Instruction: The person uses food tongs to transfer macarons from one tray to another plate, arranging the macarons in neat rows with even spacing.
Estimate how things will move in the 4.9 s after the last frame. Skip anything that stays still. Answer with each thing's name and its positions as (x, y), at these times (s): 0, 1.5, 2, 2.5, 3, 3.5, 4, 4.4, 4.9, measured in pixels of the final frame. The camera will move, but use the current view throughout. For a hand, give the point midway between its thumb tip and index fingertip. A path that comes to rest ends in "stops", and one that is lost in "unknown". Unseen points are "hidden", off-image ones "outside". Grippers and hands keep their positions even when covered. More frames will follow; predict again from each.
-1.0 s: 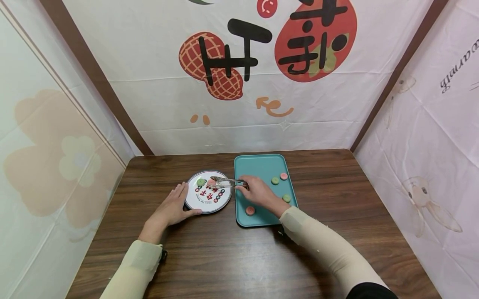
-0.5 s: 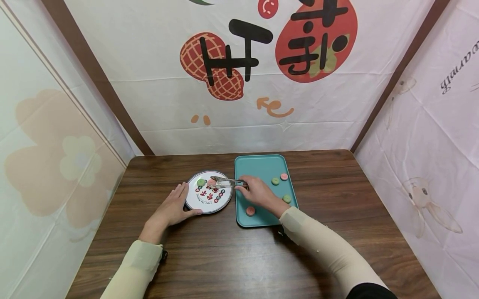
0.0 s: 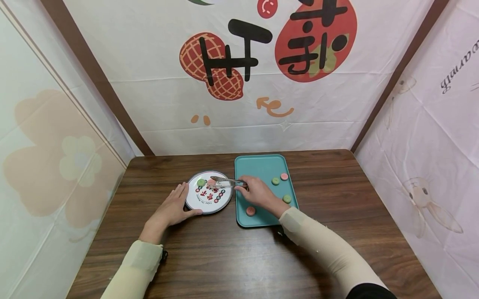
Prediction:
metal food tongs: (229, 182) (246, 178) (253, 178) (261, 178) (268, 182) (272, 185) stops
right hand: (226, 186) (244, 182) (251, 181) (259, 183) (267, 185) (271, 188) stops

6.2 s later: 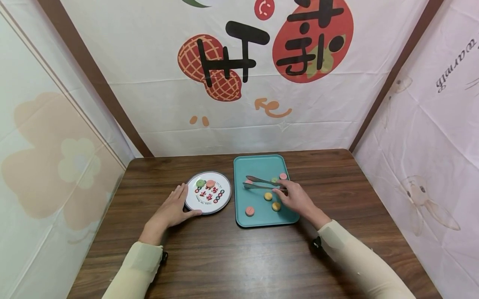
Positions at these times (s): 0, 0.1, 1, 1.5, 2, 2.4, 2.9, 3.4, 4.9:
metal food tongs: (265, 184) (264, 184) (254, 182) (248, 183) (242, 183) (240, 184) stops
pink macaron: (249, 183) (248, 183) (238, 181) (231, 182) (226, 183) (224, 184) stops
right hand: (264, 187) (262, 187) (253, 185) (246, 185) (240, 186) (237, 186) stops

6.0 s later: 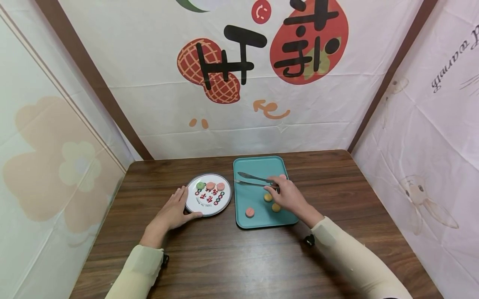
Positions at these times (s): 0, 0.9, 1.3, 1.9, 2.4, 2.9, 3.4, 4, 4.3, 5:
metal food tongs: (257, 180) (274, 180) (280, 181) (288, 184) (290, 184) (291, 185) (290, 185) (288, 184) (283, 184) (277, 184)
green macaron: (274, 182) (274, 182) (274, 182) (274, 182) (274, 182) (275, 182) (275, 182) (272, 180) (267, 181) (260, 181)
right hand: (255, 184) (272, 183) (279, 186) (286, 188) (288, 189) (289, 190) (289, 190) (287, 189) (282, 189) (275, 189)

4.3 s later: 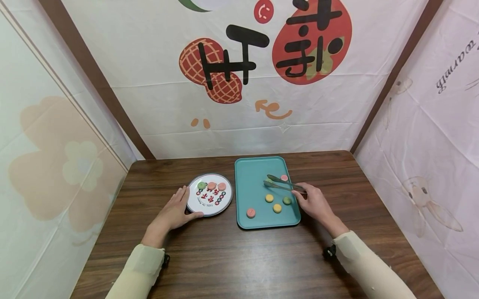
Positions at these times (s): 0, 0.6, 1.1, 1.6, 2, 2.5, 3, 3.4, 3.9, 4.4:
metal food tongs: (284, 184) (279, 185) (272, 184) (267, 185) (262, 185) (254, 187) (247, 189) (239, 190) (230, 191) (222, 192)
green macaron: (269, 181) (262, 181) (256, 181) (250, 181) (245, 182) (236, 185) (230, 187) (221, 189) (213, 190) (205, 191)
right hand: (283, 189) (277, 190) (271, 189) (265, 189) (260, 190) (253, 191) (246, 193) (238, 193) (229, 194) (222, 194)

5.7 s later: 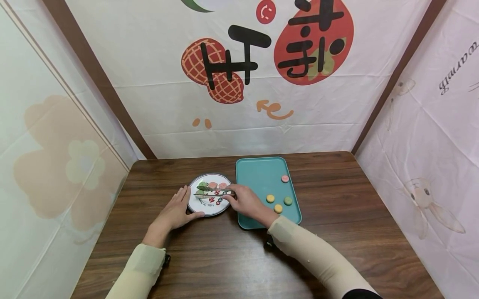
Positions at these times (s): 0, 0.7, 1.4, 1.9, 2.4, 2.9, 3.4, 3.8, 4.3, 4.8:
metal food tongs: (215, 192) (213, 192) (211, 191) (213, 191) (222, 189) (231, 187) (242, 186) (249, 187) (255, 189) (261, 193)
right hand: (213, 195) (212, 194) (211, 194) (213, 193) (223, 191) (231, 190) (241, 189) (248, 190) (254, 193) (261, 198)

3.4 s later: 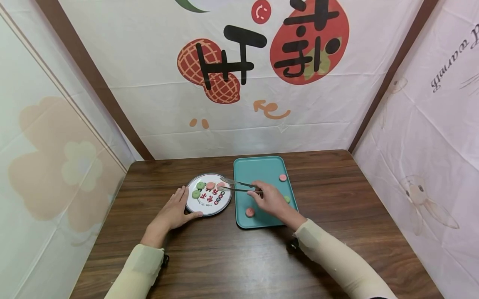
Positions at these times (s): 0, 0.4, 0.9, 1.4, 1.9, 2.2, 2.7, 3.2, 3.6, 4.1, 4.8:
metal food tongs: (239, 186) (246, 186) (252, 189) (258, 192) (261, 199) (263, 201) (265, 207) (266, 209) (266, 210) (266, 209) (264, 205)
right hand: (238, 189) (245, 190) (252, 193) (259, 197) (263, 201) (265, 205) (267, 209) (268, 211) (268, 212) (269, 212) (266, 208)

